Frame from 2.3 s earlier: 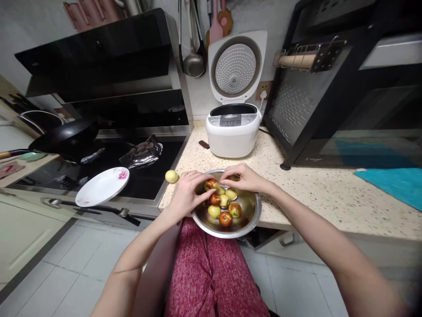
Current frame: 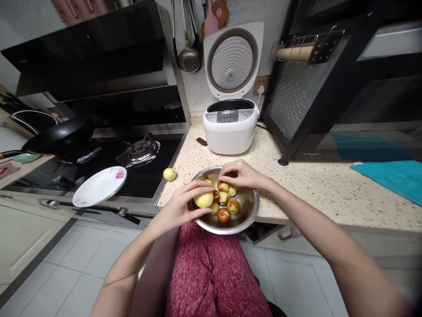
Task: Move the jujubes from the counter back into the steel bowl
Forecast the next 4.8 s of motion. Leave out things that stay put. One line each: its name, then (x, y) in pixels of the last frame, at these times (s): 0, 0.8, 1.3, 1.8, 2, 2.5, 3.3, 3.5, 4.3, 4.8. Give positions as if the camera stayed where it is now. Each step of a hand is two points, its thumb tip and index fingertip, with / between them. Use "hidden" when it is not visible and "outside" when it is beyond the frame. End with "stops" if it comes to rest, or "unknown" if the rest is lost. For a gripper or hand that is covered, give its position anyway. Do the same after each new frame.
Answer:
large oval yellow fruit: (169, 174) (169, 174) (169, 174) (179, 174) (182, 174) (187, 174) (201, 188) (201, 189) (206, 191) (199, 173)
left hand: (212, 212)/(217, 191) (201, 205)/(205, 200) (201, 209)/(204, 207) (182, 174)/(182, 159) (176, 174)/(175, 164) (193, 180)/(191, 166) (204, 188)/(206, 182) (193, 190)/(202, 188) (196, 202)/(211, 192) (191, 194)/(206, 185)

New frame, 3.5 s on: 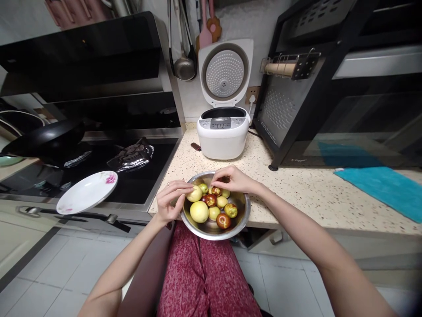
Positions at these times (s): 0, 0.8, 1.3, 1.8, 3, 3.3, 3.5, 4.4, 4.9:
steel bowl: (214, 206) (216, 207) (215, 207) (216, 207) (204, 183) (204, 182) (204, 176) (192, 170) (196, 167)
large oval yellow fruit: (194, 194) (199, 196) (192, 178) stops
left hand: (186, 195)/(195, 193) (188, 207)/(204, 197) (183, 199)/(199, 190) (185, 207)/(203, 192) (202, 208)/(202, 182) (200, 198)/(193, 170) (204, 195)/(192, 164) (197, 183)/(182, 159) (197, 182)/(182, 162)
right hand: (211, 185)/(211, 188) (210, 185)/(210, 187) (212, 191)/(210, 192) (211, 191)/(209, 192) (219, 169)/(232, 175) (219, 164)/(231, 173) (217, 158)/(228, 166) (198, 150)/(206, 154) (200, 148)/(206, 151)

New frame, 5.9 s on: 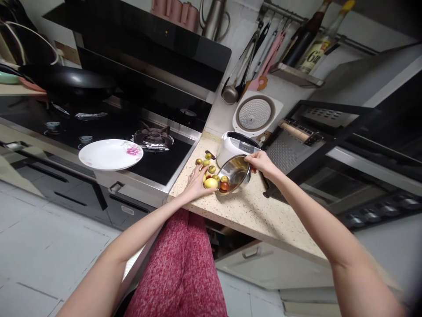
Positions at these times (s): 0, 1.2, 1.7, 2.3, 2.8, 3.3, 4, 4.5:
steel bowl: (234, 174) (247, 180) (263, 195) (238, 212) (231, 212) (227, 212) (230, 212) (230, 211)
large round yellow fruit: (210, 183) (211, 181) (211, 180) (197, 176) stops
large red-brown jujube: (224, 187) (224, 187) (224, 187) hidden hidden (226, 181) (231, 177) (220, 197)
left hand: (216, 191)/(210, 166) (214, 191)/(209, 167) (214, 191)/(210, 167) (219, 203)/(231, 188) (212, 208)/(208, 211) (207, 198)/(199, 205) (214, 202)/(203, 206) (213, 199)/(205, 207)
right hand: (242, 160)/(249, 165) (251, 162)/(258, 164) (278, 184)/(291, 198) (258, 201)/(263, 214) (242, 191)/(249, 202) (227, 185)/(223, 185) (233, 181)/(230, 173) (224, 202)/(218, 197)

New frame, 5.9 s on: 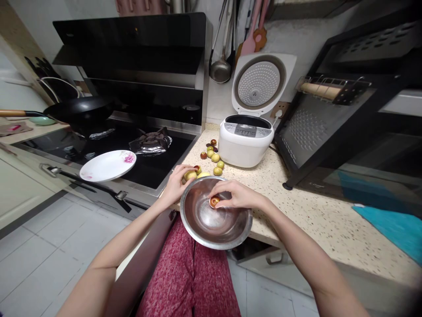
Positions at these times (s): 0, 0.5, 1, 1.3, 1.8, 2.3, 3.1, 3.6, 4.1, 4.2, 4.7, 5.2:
large round yellow fruit: (191, 176) (190, 177) (193, 181) (195, 188) (197, 195) (197, 201) (223, 206) stops
green-brown mottled jujube: (218, 171) (218, 171) (218, 171) (218, 171) (218, 171) (218, 171) (218, 171) (220, 170) (223, 170) (225, 165) (216, 190) (206, 209)
left hand: (196, 177)/(198, 172) (194, 180)/(196, 173) (192, 190)/(195, 176) (194, 197)/(200, 184) (198, 204)/(211, 197) (200, 204)/(209, 202) (195, 199)/(209, 199) stops
right hand: (214, 208)/(207, 200) (213, 207)/(207, 200) (213, 205)/(207, 199) (213, 205)/(207, 199) (212, 204)/(207, 199) (212, 204)/(207, 200) (226, 169)/(219, 164) (217, 175)/(211, 170) (222, 173)/(217, 170) (225, 169)/(219, 164) (217, 194)/(211, 192) (217, 182)/(214, 183)

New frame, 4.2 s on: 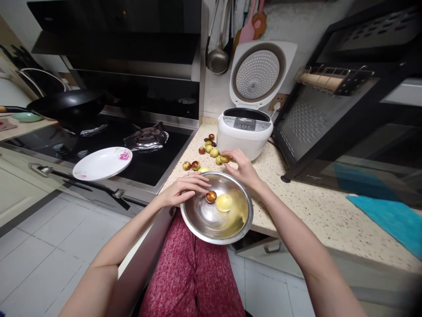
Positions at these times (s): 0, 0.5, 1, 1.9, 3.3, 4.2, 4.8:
steel bowl: (216, 208) (217, 209) (217, 210) (211, 201) (217, 209) stops
green-brown mottled jujube: (225, 159) (216, 185) (206, 208) stops
yellow-green jujube with red patch: (211, 137) (211, 137) (211, 137) hidden (212, 184) (210, 196) (210, 196)
left hand: (196, 195)/(210, 194) (196, 195)/(210, 194) (197, 194)/(210, 195) (197, 194)/(209, 193) (194, 189)/(208, 196) (185, 167)/(192, 163) (191, 172)/(197, 166)
right hand: (224, 164)/(219, 159) (217, 189)/(211, 187) (217, 177)/(214, 179) (194, 132)/(196, 135) (213, 189)/(205, 181) (213, 188)/(208, 186) (213, 188)/(208, 187)

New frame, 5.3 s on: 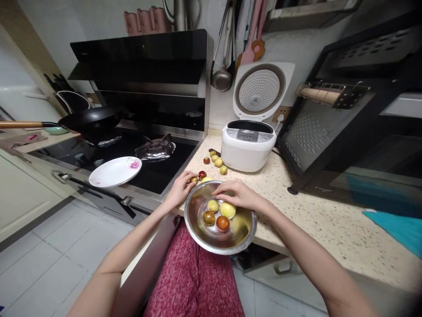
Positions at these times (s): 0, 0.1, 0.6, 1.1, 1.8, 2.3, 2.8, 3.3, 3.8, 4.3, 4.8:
red-yellow mottled jujube: (194, 180) (193, 180) (197, 179) (199, 190) (206, 212) stops
left hand: (196, 181)/(200, 177) (196, 181)/(200, 177) (198, 184)/(200, 176) (200, 195)/(205, 192) stops

